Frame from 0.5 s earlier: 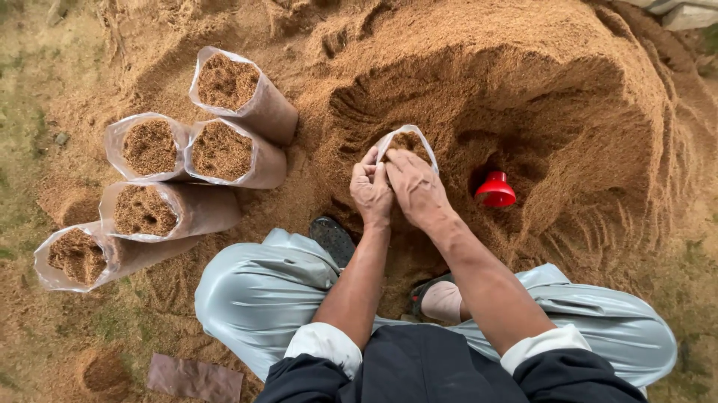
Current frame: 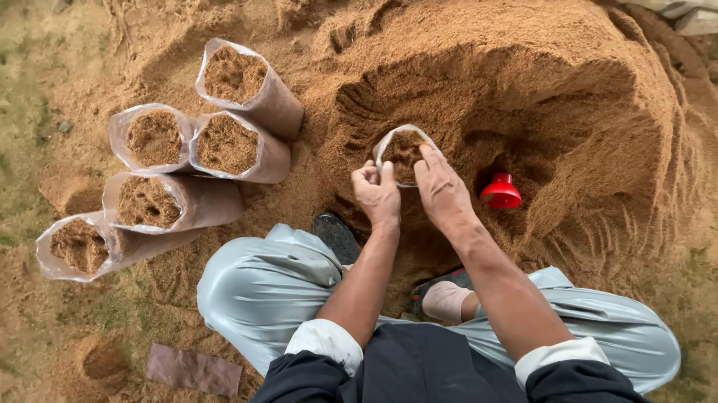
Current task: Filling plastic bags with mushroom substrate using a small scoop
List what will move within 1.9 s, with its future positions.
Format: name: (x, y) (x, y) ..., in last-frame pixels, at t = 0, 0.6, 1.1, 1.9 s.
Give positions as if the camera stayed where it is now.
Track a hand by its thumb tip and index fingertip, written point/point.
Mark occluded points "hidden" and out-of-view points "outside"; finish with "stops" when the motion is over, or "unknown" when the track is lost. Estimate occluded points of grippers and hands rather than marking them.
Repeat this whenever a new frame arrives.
left hand: (387, 162)/(378, 169) (385, 158)/(387, 165) (384, 156)/(388, 164) (377, 150)/(378, 154)
right hand: (423, 177)/(421, 167) (408, 168)/(398, 163) (418, 175)/(421, 181) (446, 148)/(440, 149)

